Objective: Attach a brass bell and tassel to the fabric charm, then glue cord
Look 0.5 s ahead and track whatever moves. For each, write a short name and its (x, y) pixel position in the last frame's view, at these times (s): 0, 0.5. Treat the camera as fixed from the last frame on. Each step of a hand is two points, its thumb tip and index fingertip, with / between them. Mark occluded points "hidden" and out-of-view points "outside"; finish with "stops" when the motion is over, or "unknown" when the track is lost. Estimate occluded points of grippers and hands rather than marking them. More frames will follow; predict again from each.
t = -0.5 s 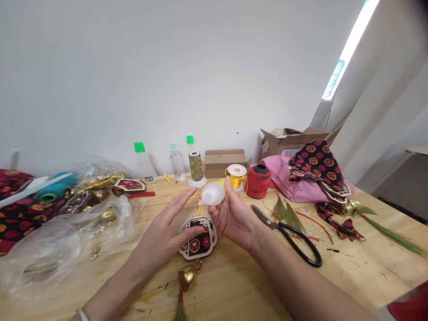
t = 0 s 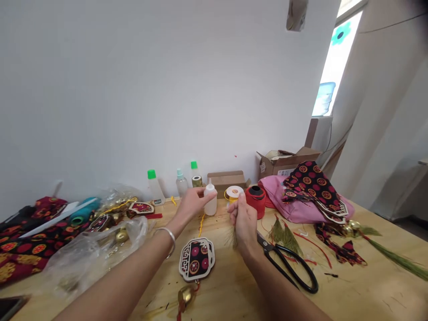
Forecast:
right hand: (242, 194)/(228, 213) (230, 201)/(221, 216)

